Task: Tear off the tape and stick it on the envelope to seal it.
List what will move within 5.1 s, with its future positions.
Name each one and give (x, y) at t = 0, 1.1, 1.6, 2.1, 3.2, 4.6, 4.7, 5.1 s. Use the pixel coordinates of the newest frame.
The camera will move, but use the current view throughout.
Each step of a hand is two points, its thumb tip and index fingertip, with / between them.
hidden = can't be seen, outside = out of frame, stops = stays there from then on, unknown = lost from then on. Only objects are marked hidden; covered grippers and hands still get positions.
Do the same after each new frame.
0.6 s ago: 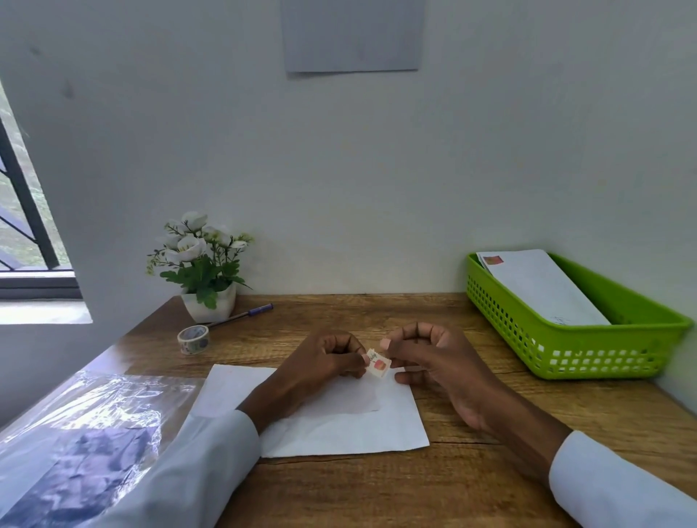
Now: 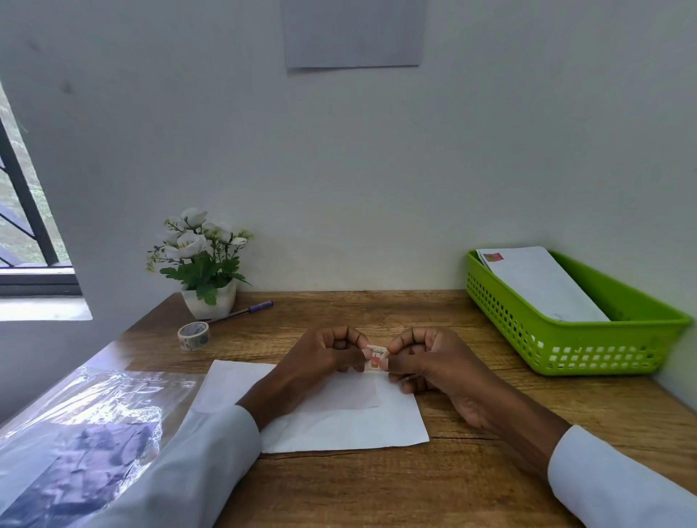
white envelope: (309, 410) (309, 410) (309, 410) (309, 410) (309, 410) (315, 424) (319, 419) (341, 416)
small stamp-patterned piece of tape: (376, 359) (393, 369) (392, 368) (394, 372) (392, 374) (388, 368) (386, 367) (372, 351)
left hand: (369, 354)/(371, 352) (391, 389)/(383, 352) (390, 388)/(381, 354) (393, 387)/(394, 359) (392, 385)/(387, 355) (381, 370)/(363, 357) (380, 371)/(362, 358) (375, 349)/(349, 365)
right hand: (373, 367)/(385, 352) (397, 376)/(408, 349) (387, 375)/(401, 351) (400, 364)/(390, 356) (410, 366)/(378, 357) (372, 393)/(390, 361) (370, 394)/(391, 360) (374, 375)/(394, 339)

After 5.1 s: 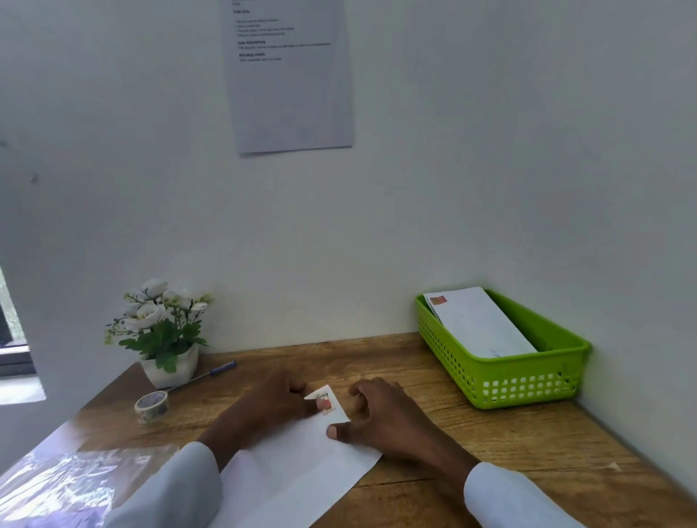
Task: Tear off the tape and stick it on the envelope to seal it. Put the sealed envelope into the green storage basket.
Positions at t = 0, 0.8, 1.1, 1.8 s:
white envelope: (285, 472) (443, 280) (474, 258) (479, 319)
small stamp-patterned piece of tape: (323, 403) (378, 206) (422, 204) (441, 275)
left hand: (327, 401)/(302, 419) (379, 226)/(380, 230) (428, 254)/(430, 254) (448, 305)/(435, 307)
right hand: (325, 427)/(347, 389) (456, 257)/(454, 261) (488, 245)/(490, 245) (507, 313)/(511, 304)

